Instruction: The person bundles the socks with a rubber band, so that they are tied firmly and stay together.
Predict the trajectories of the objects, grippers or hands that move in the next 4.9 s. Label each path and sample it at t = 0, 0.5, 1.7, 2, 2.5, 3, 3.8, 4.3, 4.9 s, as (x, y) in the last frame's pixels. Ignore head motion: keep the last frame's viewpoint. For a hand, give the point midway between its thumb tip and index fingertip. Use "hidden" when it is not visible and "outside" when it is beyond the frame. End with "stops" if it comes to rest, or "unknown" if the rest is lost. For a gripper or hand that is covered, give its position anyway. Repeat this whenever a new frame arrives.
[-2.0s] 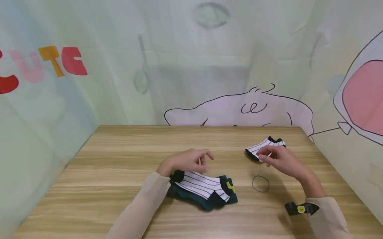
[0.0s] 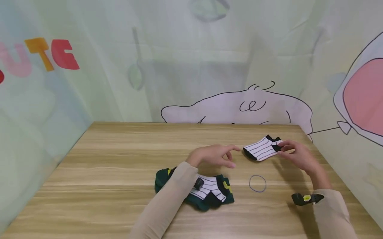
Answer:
white striped sock with black heel and toe: (262, 149) (262, 149) (262, 149) (261, 150) (261, 153) (259, 155) (257, 158) (254, 158) (249, 159)
left hand: (231, 157) (236, 157) (240, 157) (238, 159) (235, 161) (233, 162) (229, 161) (226, 161) (220, 161)

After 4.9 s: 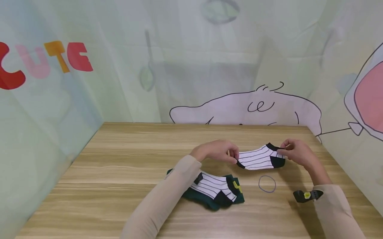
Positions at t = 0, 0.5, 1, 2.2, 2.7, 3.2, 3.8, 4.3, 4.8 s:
white striped sock with black heel and toe: (260, 158) (254, 157) (247, 157) (230, 162) (225, 166) (221, 170) (215, 175) (213, 178) (211, 180)
left hand: (229, 161) (222, 158) (214, 156) (198, 154) (192, 157) (188, 159) (184, 163) (182, 165) (181, 166)
right hand: (270, 150) (265, 150) (260, 151) (251, 162) (247, 169) (245, 174) (240, 179) (237, 183) (235, 186)

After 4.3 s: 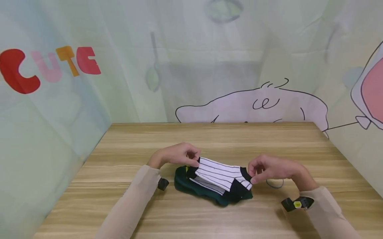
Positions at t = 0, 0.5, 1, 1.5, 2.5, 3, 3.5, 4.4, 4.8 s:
white striped sock with black heel and toe: (220, 175) (219, 177) (217, 179) (216, 180) (211, 179) (209, 177) stops
left hand: (190, 163) (188, 164) (186, 167) (185, 170) (179, 167) (177, 166) (181, 166) (193, 166) (199, 166)
right hand: (245, 180) (243, 183) (240, 185) (240, 188) (232, 187) (229, 184) (229, 182) (235, 175) (240, 171)

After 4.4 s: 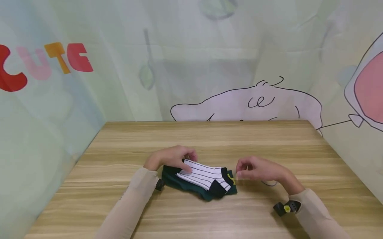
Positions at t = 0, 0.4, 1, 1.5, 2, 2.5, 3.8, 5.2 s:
left hand: (188, 165) (194, 165) (201, 167) (206, 169) (209, 170) (209, 172) (210, 173) (208, 176)
right hand: (230, 174) (234, 169) (240, 166) (246, 164) (252, 164) (255, 166) (257, 170) (259, 165)

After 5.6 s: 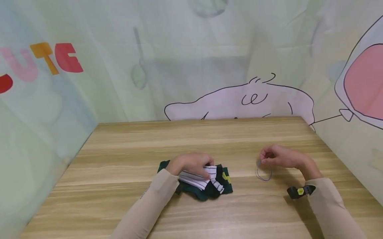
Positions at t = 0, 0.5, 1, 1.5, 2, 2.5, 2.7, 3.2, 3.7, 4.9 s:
white striped sock with black heel and toe: (197, 180) (198, 179) (197, 178) (197, 175) (197, 170) (196, 168) (196, 166) (195, 162) (195, 159) (196, 154)
stack of green and striped socks: (196, 184) (196, 184) (196, 183) (197, 179) (197, 174) (196, 171) (196, 170) (195, 166) (195, 161) (196, 156)
blue rubber band: (264, 172) (264, 172) (262, 169) (257, 165) (253, 160) (249, 159) (247, 156) (240, 148) (234, 140) (230, 136)
left hand: (203, 174) (209, 167) (211, 164) (210, 159) (209, 152) (208, 148) (208, 147) (206, 141) (204, 135) (202, 130)
right hand: (253, 162) (253, 162) (252, 159) (249, 155) (245, 153) (241, 151) (239, 149) (232, 140) (226, 134) (220, 132)

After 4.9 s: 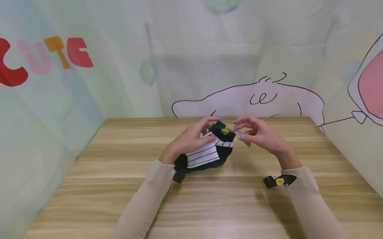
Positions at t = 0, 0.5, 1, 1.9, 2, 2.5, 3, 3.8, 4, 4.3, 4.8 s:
white striped sock with black heel and toe: (205, 152) (204, 151) (203, 150) (204, 150) (204, 150) (205, 151) (204, 152) (206, 160) stops
blue rubber band: (240, 135) (241, 135) (239, 132) (236, 129) (236, 129) (232, 133) (231, 134) (220, 150) (219, 149) (217, 147) (218, 144)
right hand: (229, 131) (231, 135) (227, 131) (224, 127) (224, 127) (220, 130) (218, 133) (209, 145) stops

